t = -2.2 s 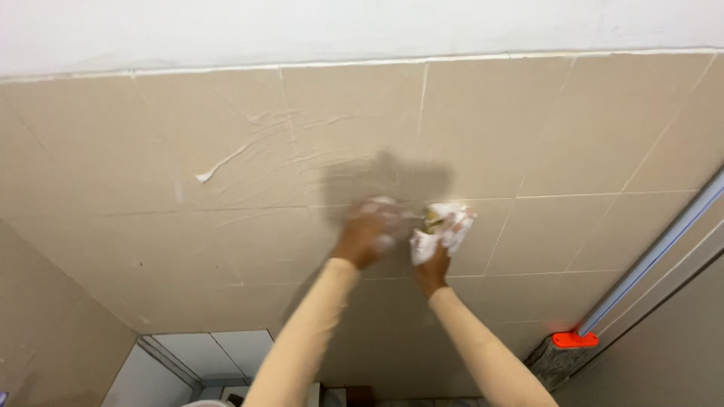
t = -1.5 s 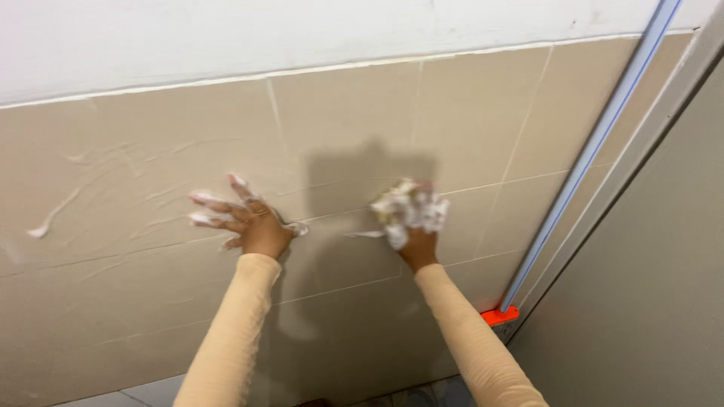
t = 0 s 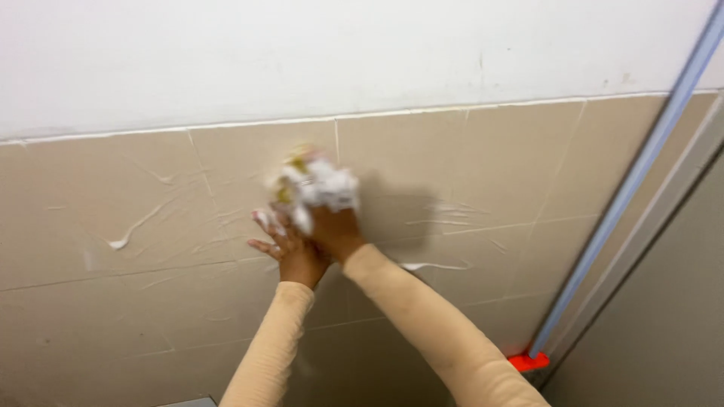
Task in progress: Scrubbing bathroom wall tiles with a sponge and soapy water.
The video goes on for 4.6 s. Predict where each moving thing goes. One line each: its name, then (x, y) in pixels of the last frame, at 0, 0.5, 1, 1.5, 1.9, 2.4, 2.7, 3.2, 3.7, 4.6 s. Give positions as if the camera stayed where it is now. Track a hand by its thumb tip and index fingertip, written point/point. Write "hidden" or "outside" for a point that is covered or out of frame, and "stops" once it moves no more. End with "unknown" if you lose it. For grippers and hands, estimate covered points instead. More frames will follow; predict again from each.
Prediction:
yellow soapy sponge: (301, 177) (494, 148) (482, 242) (616, 123) (646, 195) (709, 103) (633, 182) (510, 207) (584, 106) (513, 196)
left hand: (338, 250)/(304, 200) (377, 224)/(350, 180) (368, 222)/(355, 189) (366, 225)/(356, 189) (364, 225)/(352, 187) (365, 226)/(354, 189) (367, 221)/(367, 190) (364, 226)/(357, 194) (362, 232)/(352, 203) (367, 227)/(359, 195)
right hand: (311, 178)/(308, 149) (477, 172)/(509, 139) (470, 251)/(484, 236) (586, 151)/(617, 129) (606, 213)/(637, 207) (659, 129)/(675, 119) (595, 211)/(649, 190) (490, 223)/(523, 199) (562, 133)/(605, 98) (479, 211)/(513, 199)

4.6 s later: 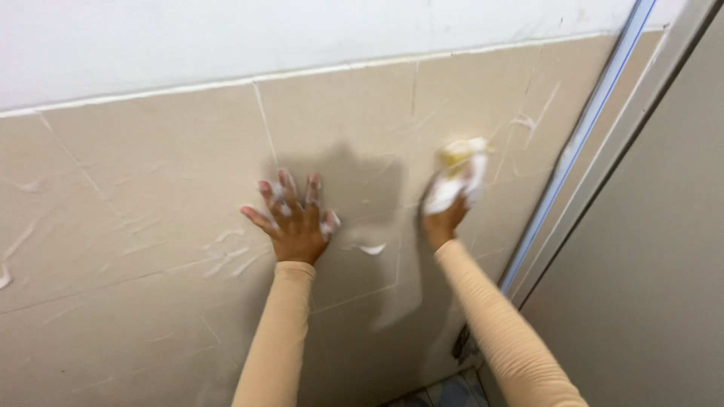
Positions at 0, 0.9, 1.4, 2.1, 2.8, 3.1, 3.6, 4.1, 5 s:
yellow soapy sponge: (462, 157) (515, 126) (580, 175) (654, 68) (645, 45) (550, 207) (585, 107) (547, 226) (484, 185)
left hand: (325, 207)/(313, 174) (323, 208)/(311, 178) (369, 199)/(359, 169) (423, 190)/(433, 158) (418, 188)/(430, 155) (416, 186)/(428, 157) (418, 188)/(429, 160) (409, 196)/(419, 170) (363, 248)/(341, 224)
right hand: (432, 175)/(462, 160) (493, 159)/(519, 137) (563, 196)/(576, 187) (646, 91)/(651, 80) (627, 73)/(637, 63) (561, 210)/(568, 201) (575, 141)/(596, 129) (548, 220)/(560, 214) (478, 210)/(478, 186)

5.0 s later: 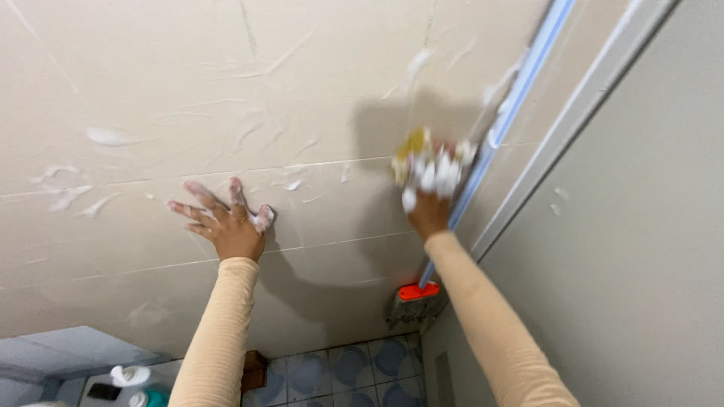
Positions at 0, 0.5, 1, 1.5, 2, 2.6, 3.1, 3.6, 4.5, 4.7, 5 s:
yellow soapy sponge: (423, 155) (369, 222) (292, 238) (237, 227) (278, 226) (241, 201) (13, 274) (54, 261) outside outside outside
left hand: (274, 207)/(236, 179) (278, 231)/(228, 221) (299, 244)/(295, 232) (266, 239)/(237, 238) (293, 239)/(280, 233) (257, 223)/(240, 208) (26, 286)/outside (61, 269)/(44, 261) outside outside (5, 256)/outside
right hand: (413, 183)/(413, 155) (374, 232)/(353, 221) (291, 238)/(288, 223) (301, 94)/(278, 67) (313, 100)/(298, 54) (259, 170)/(234, 148) (158, 239)/(118, 231) (74, 248)/(36, 227) (29, 297)/outside (26, 300)/outside (45, 307)/(21, 292)

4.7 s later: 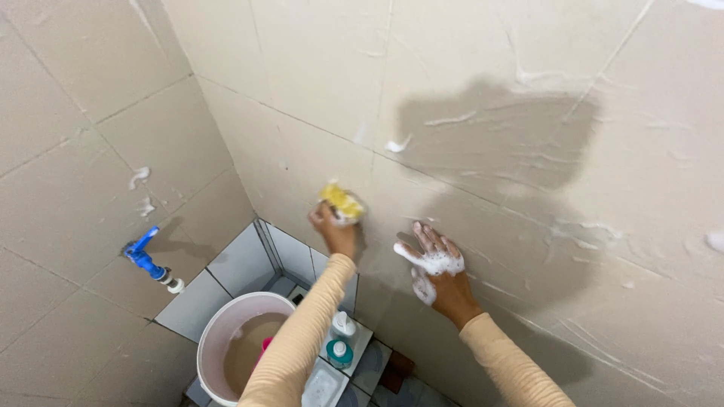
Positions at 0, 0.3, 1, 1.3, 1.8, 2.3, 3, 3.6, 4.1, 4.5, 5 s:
yellow soapy sponge: (342, 203) (406, 194) (275, 136) (283, 155) (303, 194) (302, 160) (295, 180) (263, 176) (274, 212) (237, 160) (257, 193)
left hand: (346, 216)/(326, 198) (406, 212)/(404, 192) (294, 146)/(263, 135) (302, 174)/(275, 163) (322, 205)/(311, 200) (314, 182)/(283, 158) (315, 207)/(300, 191) (280, 195)/(263, 182) (294, 227)/(284, 216) (259, 184)/(232, 166) (275, 208)/(257, 199)
right hand: (419, 267)/(400, 242) (403, 269)/(397, 247) (393, 267)/(374, 238) (394, 260)/(391, 238) (373, 232)/(370, 211) (361, 221)/(347, 204) (355, 239)/(347, 226) (342, 255)/(340, 239) (338, 265)/(335, 263) (341, 272)/(339, 275) (348, 282)/(343, 284)

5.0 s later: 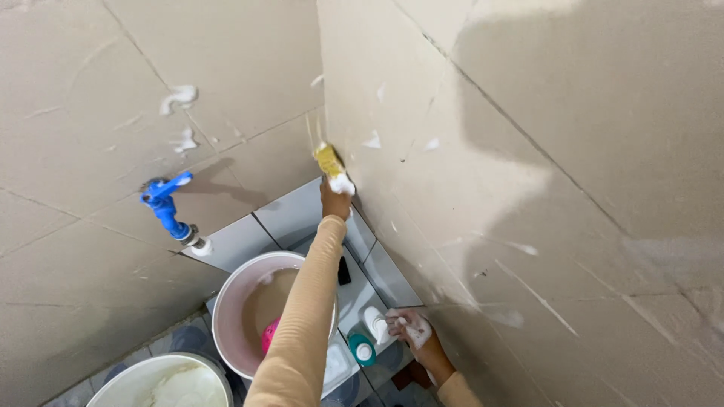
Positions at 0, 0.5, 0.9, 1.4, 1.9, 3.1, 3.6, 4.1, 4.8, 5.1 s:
yellow soapy sponge: (330, 162) (348, 203) (353, 182) (452, 241) (424, 291) (446, 337) (523, 320) (449, 337) (659, 371) (534, 374)
left hand: (345, 187)/(329, 169) (365, 220)/(354, 208) (372, 216)/(340, 189) (463, 280)/(433, 239) (437, 316)/(424, 292) (444, 324)/(437, 324) (504, 307)/(495, 297) (442, 331)/(443, 326) (608, 361)/(596, 344) (517, 372)/(523, 351)
right hand: (398, 318)/(391, 313) (411, 321)/(404, 315) (417, 322)/(410, 315) (445, 347)/(437, 335) (470, 372)/(465, 348) (466, 361)/(445, 360) (563, 380)/(541, 366) (477, 365)/(463, 357) outside outside

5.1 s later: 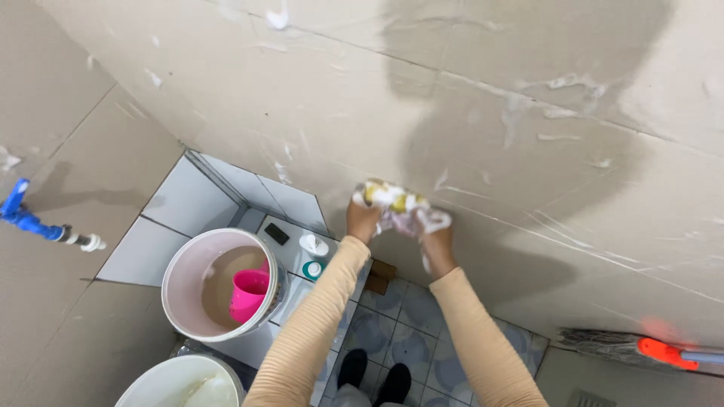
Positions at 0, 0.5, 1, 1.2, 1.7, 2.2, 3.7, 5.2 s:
yellow soapy sponge: (390, 198) (410, 216) (421, 193) (413, 227) (512, 183) (458, 246) (692, 267) (611, 327)
left hand: (382, 205)/(379, 188) (397, 217)/(397, 208) (405, 200)/(402, 189) (404, 229)/(398, 222) (486, 197)/(485, 188) (443, 246)/(442, 243) (640, 271)/(648, 262) (606, 332)/(600, 335)
right hand: (415, 208)/(416, 209) (432, 227)/(429, 228) (445, 207)/(457, 204) (434, 232)/(432, 234) (525, 204)/(543, 194) (466, 251)/(477, 249) (692, 284)/outside (612, 329)/(608, 326)

